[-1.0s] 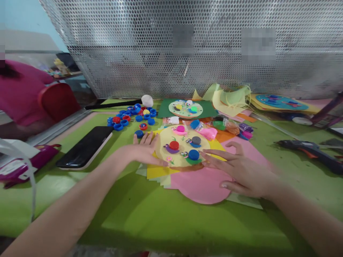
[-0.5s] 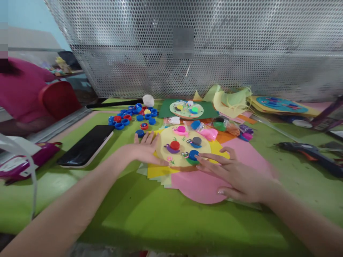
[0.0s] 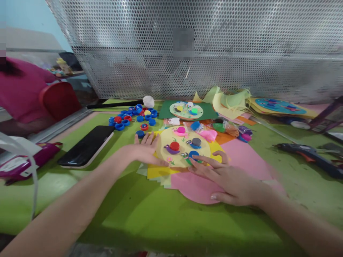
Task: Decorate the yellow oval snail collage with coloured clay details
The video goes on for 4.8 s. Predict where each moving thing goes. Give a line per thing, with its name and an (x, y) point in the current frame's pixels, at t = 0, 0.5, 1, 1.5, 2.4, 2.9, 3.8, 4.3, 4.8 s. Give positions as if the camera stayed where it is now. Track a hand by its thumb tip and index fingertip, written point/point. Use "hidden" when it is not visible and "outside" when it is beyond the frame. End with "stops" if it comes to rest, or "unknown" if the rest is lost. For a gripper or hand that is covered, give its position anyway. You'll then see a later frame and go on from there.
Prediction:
left hand: (169, 165)/(158, 135) (168, 164)/(158, 134) (168, 165)/(158, 134) (168, 164)/(158, 134) (167, 165)/(158, 135) (167, 165)/(158, 136) (166, 165)/(158, 135) (171, 160)/(162, 129) (194, 168)/(198, 145)
right hand: (208, 195)/(192, 164) (219, 180)/(205, 163) (219, 189)/(202, 159) (211, 196)/(193, 163) (198, 203)/(182, 166) (202, 200)/(184, 166) (214, 194)/(196, 165) (218, 186)/(208, 153) (211, 165)/(198, 142)

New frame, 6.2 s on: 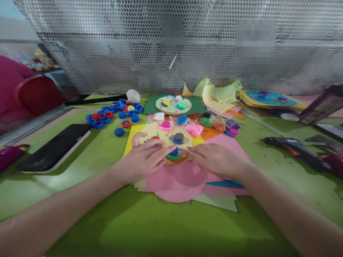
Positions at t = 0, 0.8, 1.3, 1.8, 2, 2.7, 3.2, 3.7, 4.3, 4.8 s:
left hand: (163, 155)/(176, 147) (162, 150)/(168, 137) (164, 157)/(169, 138) (162, 153)/(171, 141) (164, 155)/(171, 142) (162, 155)/(170, 143) (162, 156)/(169, 143) (162, 156)/(170, 144) (158, 156)/(164, 134) (152, 152)/(162, 133)
right hand: (201, 156)/(184, 152) (195, 154)/(184, 145) (198, 152)/(185, 144) (183, 156)/(174, 146) (182, 156)/(174, 147) (180, 157)/(177, 142) (182, 156)/(188, 129) (181, 159)/(177, 140) (177, 160)/(166, 154) (180, 164)/(164, 160)

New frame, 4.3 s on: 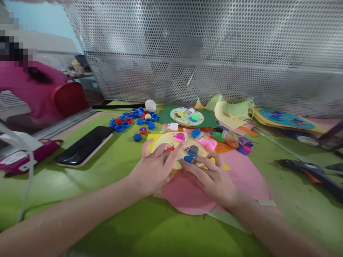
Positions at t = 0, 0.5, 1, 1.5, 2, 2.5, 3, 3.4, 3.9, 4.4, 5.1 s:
left hand: (175, 164)/(184, 144) (170, 160)/(182, 143) (172, 160)/(181, 142) (173, 160)/(181, 141) (167, 160)/(180, 141) (170, 162)/(182, 143) (170, 164)/(181, 144) (169, 164)/(181, 145) (174, 164)/(182, 147) (165, 164)/(175, 135) (168, 162)/(168, 132)
right hand: (193, 170)/(184, 163) (197, 174)/(182, 168) (194, 175)/(183, 165) (198, 171)/(186, 165) (203, 171)/(191, 168) (191, 169)/(189, 152) (192, 170)/(189, 154) (189, 169)/(189, 152) (187, 168)/(184, 152) (186, 168)/(184, 152) (182, 166)/(175, 150)

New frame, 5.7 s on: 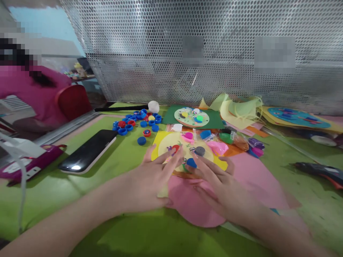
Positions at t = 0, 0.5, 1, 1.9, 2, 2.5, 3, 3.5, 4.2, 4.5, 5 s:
left hand: (171, 194)/(182, 147) (162, 159)/(157, 142) (168, 163)/(156, 145) (166, 164)/(156, 145) (167, 164)/(156, 145) (168, 164)/(156, 145) (169, 163)/(156, 145) (168, 163)/(156, 145) (167, 164)/(155, 144) stops
right hand: (197, 184)/(192, 158) (184, 195)/(179, 160) (188, 197)/(184, 164) (189, 197)/(184, 163) (189, 196)/(184, 162) (186, 198)/(180, 163) (186, 198)/(181, 161) (194, 198)/(187, 162) (199, 198)/(192, 160) (198, 198)/(190, 162) (197, 198)/(189, 161)

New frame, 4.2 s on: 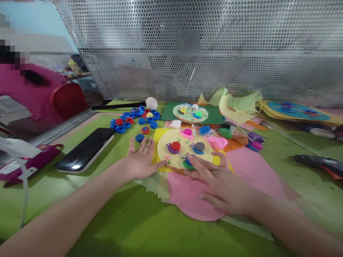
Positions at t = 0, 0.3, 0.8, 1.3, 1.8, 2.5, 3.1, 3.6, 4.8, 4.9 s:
left hand: (166, 160)/(154, 141) (164, 160)/(155, 143) (165, 160)/(155, 142) (165, 160)/(153, 141) (164, 160)/(154, 141) (165, 160)/(153, 141) (168, 170)/(159, 139) (171, 170)/(172, 142) (174, 163)/(182, 145) (178, 164)/(183, 143)
right hand: (199, 193)/(191, 156) (198, 193)/(189, 158) (197, 194)/(188, 157) (204, 190)/(190, 160) (205, 191)/(191, 160) (213, 191)/(196, 165) (215, 168)/(202, 150) (219, 161)/(199, 158) (217, 158)/(205, 149) (218, 157)/(206, 149)

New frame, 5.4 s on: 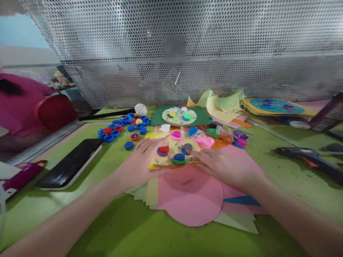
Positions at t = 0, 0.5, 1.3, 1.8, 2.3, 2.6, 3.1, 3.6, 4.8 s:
yellow oval snail collage on yellow backing sheet: (173, 150) (174, 149) (177, 148) (180, 147) (180, 141) (179, 140) (180, 140) (180, 145) (176, 152)
left hand: (168, 167)/(168, 142) (169, 169)/(172, 146) (170, 160)/(175, 142) (155, 157)/(169, 142) (157, 148)/(157, 138) (160, 148)/(152, 139) (161, 149)/(154, 141) (165, 159)/(161, 149) (165, 168)/(165, 161)

